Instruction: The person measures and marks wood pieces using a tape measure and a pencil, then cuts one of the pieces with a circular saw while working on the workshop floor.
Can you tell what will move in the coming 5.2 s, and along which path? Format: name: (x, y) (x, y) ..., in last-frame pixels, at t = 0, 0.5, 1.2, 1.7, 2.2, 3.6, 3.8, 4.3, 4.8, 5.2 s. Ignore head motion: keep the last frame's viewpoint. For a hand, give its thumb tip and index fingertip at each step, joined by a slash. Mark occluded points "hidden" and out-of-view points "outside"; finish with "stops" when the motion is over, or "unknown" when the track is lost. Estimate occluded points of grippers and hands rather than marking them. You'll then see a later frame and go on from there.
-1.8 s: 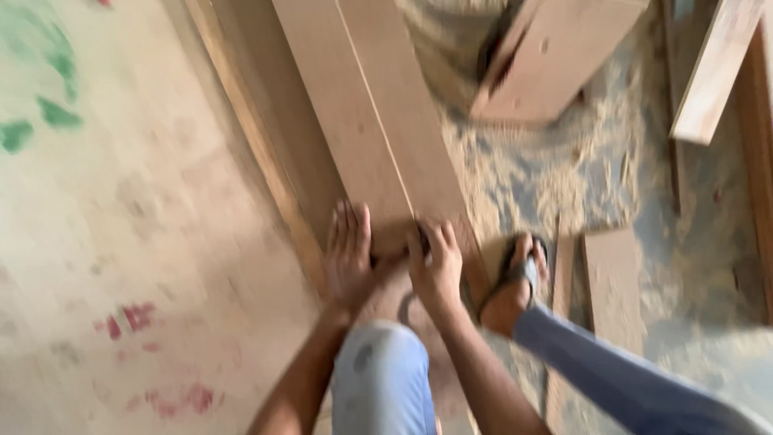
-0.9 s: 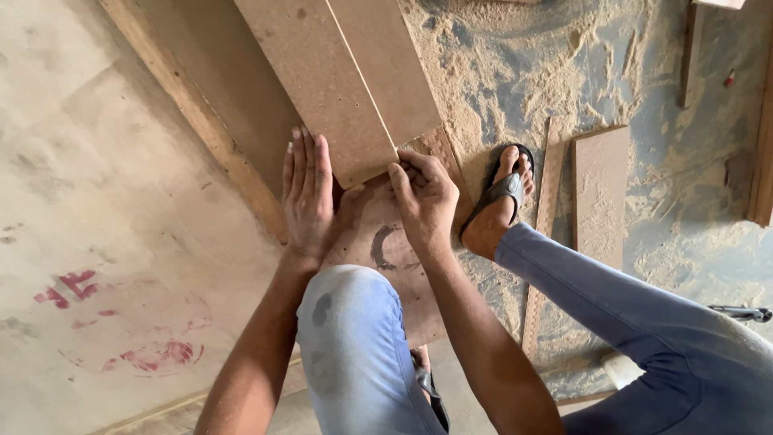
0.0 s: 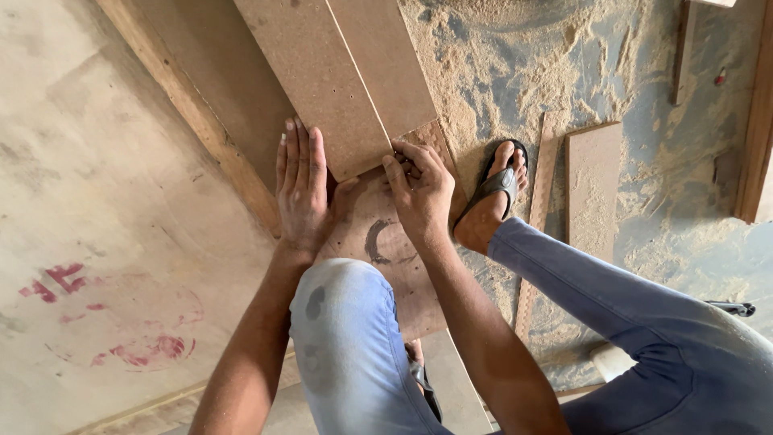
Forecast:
narrow brown MDF strip: (316, 75) (315, 79) outside hidden hidden outside stops
green circular saw with wooden base: outside outside outside outside outside outside (622, 82) (602, 166) (531, 185) (497, 179)
left hand: (361, 178)/(310, 128) (360, 182)/(310, 132) outside outside outside outside outside outside outside outside
right hand: (387, 161)/(393, 145) (388, 159)/(392, 146) (398, 172)/(407, 176) outside outside outside (635, 68)/(657, 12) (682, 160)/(660, 165) (570, 218)/(570, 213) (509, 217)/(521, 220)

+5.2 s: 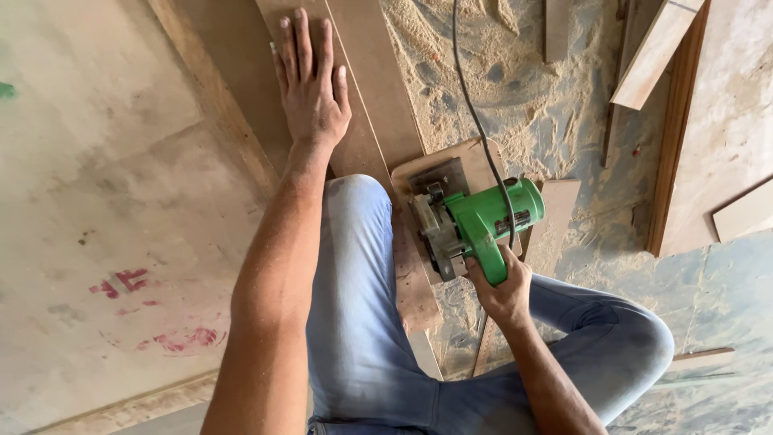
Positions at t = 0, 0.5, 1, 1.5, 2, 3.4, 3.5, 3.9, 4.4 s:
green circular saw with wooden base: (469, 217) (465, 212) (464, 207) (461, 192) (446, 130) outside outside outside outside
left hand: (339, 65)/(323, 19) (340, 65)/(323, 17) (338, 65)/(322, 16) (338, 65)/(323, 16) (342, 68)/(324, 18) outside outside outside outside
right hand: (473, 258)/(481, 260) (466, 255)/(472, 250) (466, 248)/(471, 247) (461, 233)/(467, 236) (451, 165)/(457, 169) (407, 8)/(416, 20) outside outside outside

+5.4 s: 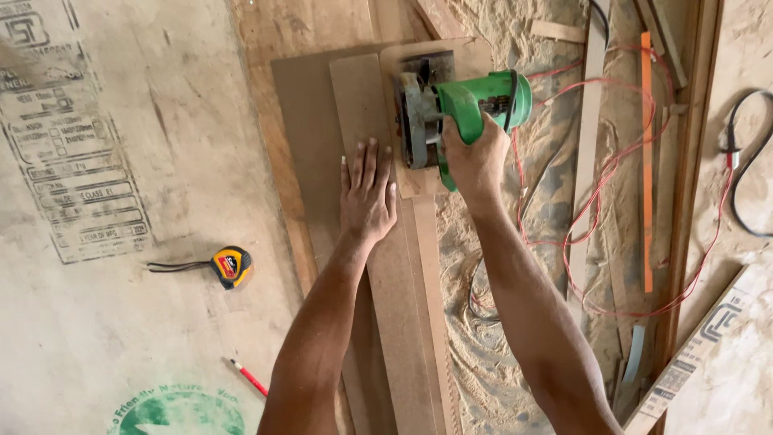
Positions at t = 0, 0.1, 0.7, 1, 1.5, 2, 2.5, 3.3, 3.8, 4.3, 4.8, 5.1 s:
narrow brown MDF strip: (395, 278) (395, 278) (395, 278) (395, 278) (395, 278) (395, 278) (391, 295) (415, 374) (353, 403) (353, 403) outside outside
wide brown MDF board: (329, 242) (329, 242) (329, 242) (329, 242) (329, 242) (329, 242) (329, 242) (392, 344) (412, 414) (412, 414) (411, 387) (409, 395)
green circular saw with wooden base: (453, 111) (452, 96) (448, 21) (485, 147) (541, 197) (556, 200) stops
red pencil: (250, 378) (250, 378) (250, 378) (250, 378) (250, 378) (250, 378) (250, 378) (250, 378) (250, 378) (329, 406) outside outside
left hand: (392, 185)/(386, 149) (392, 185)/(386, 149) (392, 185)/(386, 150) (389, 186)/(385, 150) (390, 183)/(388, 149) (389, 180)/(388, 148) (390, 218)/(380, 206) outside outside outside outside outside
right hand: (450, 120)/(453, 128) (447, 99)/(450, 110) (453, 1)/(453, 15) (524, 143)/(516, 144) (566, 234)/(558, 226) (559, 278)/(549, 267) (386, 383)/(410, 361) (394, 367)/(412, 358) (282, 382)/(264, 371) (350, 415)/(347, 402) outside outside

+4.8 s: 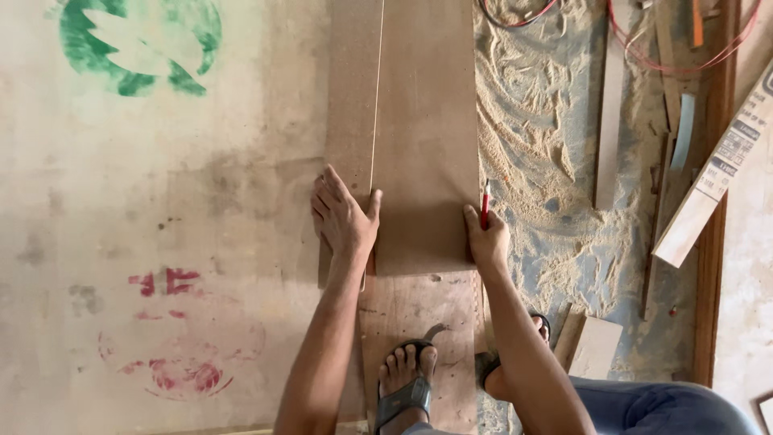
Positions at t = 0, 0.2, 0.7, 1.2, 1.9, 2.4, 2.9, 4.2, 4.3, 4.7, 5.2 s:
narrow brown MDF strip: (354, 109) (325, 125) (245, 203) (262, 239) stops
wide brown MDF board: (425, 121) (423, 113) (426, 122) (424, 123) (429, 218) stops
red pencil: (486, 208) (494, 205) (494, 210) (497, 186) outside outside (399, 125) (495, 236) (496, 237) (521, 258) (488, 264)
yellow and black tape measure: outside outside outside outside outside outside (389, 157) (349, 251) stops
left hand: (379, 193)/(326, 164) (344, 220)/(288, 201) (279, 373)/(232, 366) (289, 260)/(252, 243) (301, 18)/outside (301, 15)/outside (327, 50)/(313, 28) (371, 260)/(368, 244) stops
right hand: (469, 209)/(474, 228) (476, 208)/(478, 220) (479, 210)/(477, 219) (483, 180)/(486, 181) outside outside (374, 135)/(389, 125) (482, 243)/(487, 238) (488, 240)/(489, 235) (518, 241)/(506, 223) (461, 253)/(457, 248)

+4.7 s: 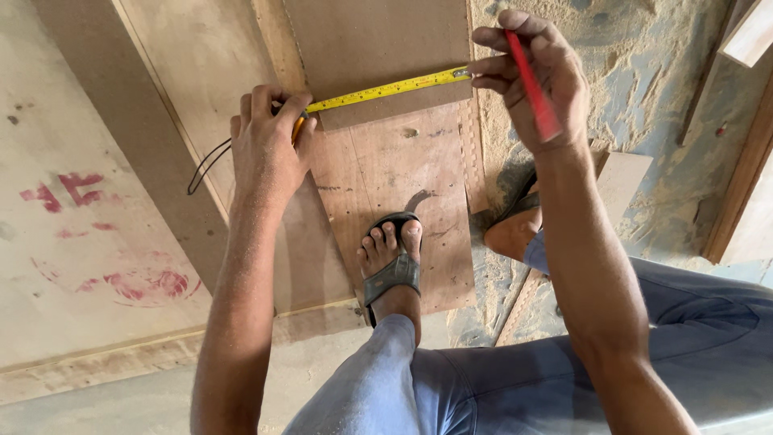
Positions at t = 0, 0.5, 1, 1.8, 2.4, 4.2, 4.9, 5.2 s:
red pencil: (530, 82) (480, 100) (481, 96) (478, 99) (480, 95) outside outside outside
yellow and black tape measure: (287, 118) (285, 117) (283, 116) (283, 114) (282, 114) (59, 143) hidden hidden
left hand: (311, 124)/(307, 100) (310, 123)/(308, 101) (310, 123)/(307, 102) (309, 124)/(308, 102) (308, 122)/(307, 100) (63, 117)/(67, 98) unknown
right hand: (526, 55)/(509, 26) (441, 90)/(435, 83) (438, 97)/(434, 86) (440, 97)/(434, 88) (441, 97)/(433, 90) outside outside unknown

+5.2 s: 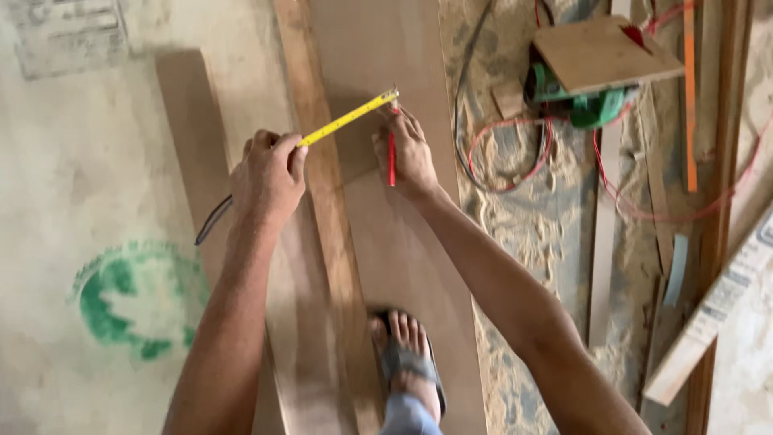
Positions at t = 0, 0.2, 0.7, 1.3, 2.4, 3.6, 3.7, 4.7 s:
red pencil: (393, 151) (362, 65) (357, 40) outside outside outside outside (364, 22)
yellow and black tape measure: (280, 155) (283, 40) outside outside outside outside outside outside
left hand: (305, 148)/(300, 140) (306, 36)/(302, 32) outside outside outside outside outside outside
right hand: (381, 136)/(385, 106) (355, 51)/(362, 16) (347, 41)/(354, 3) outside outside outside outside (358, 0)/outside

